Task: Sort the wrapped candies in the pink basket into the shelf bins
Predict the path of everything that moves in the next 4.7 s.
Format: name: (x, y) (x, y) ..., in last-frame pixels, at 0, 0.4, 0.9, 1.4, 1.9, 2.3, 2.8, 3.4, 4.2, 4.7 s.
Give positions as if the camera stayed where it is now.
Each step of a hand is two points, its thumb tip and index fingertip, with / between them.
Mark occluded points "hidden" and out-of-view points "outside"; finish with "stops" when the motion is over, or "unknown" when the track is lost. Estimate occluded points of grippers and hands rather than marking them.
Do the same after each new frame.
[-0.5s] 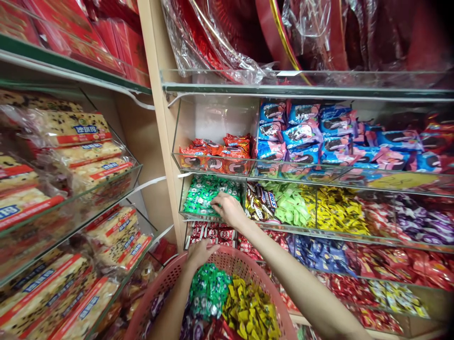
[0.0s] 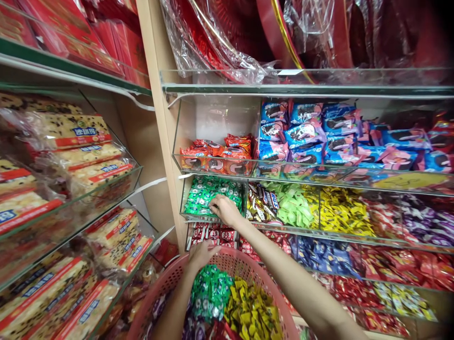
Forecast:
pink plastic basket of candies: (214, 303) (212, 305) (212, 305) (212, 306) (212, 307) (212, 309) (212, 314) (213, 311) stops
green wrapped candy: hidden hidden hidden hidden (218, 207) (209, 225) (220, 258) hidden hidden hidden
right hand: (212, 206)/(210, 209) (216, 203)/(216, 206) (219, 202)/(220, 202) (219, 203)/(220, 204) (218, 203)/(219, 203) (215, 217)/(209, 218) (221, 248)/(215, 254) (209, 230)/(206, 232) (198, 208)/(202, 211) (202, 202)/(205, 204)

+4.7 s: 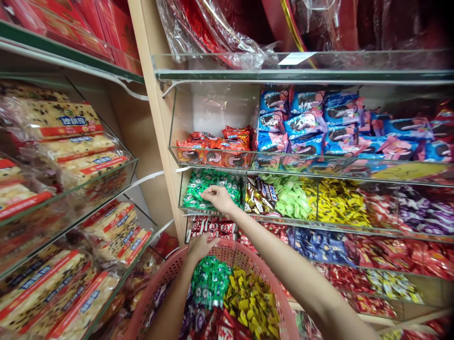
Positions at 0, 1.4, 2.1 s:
right hand: (201, 195)/(204, 197) (225, 254)/(227, 256) (220, 252)/(218, 254)

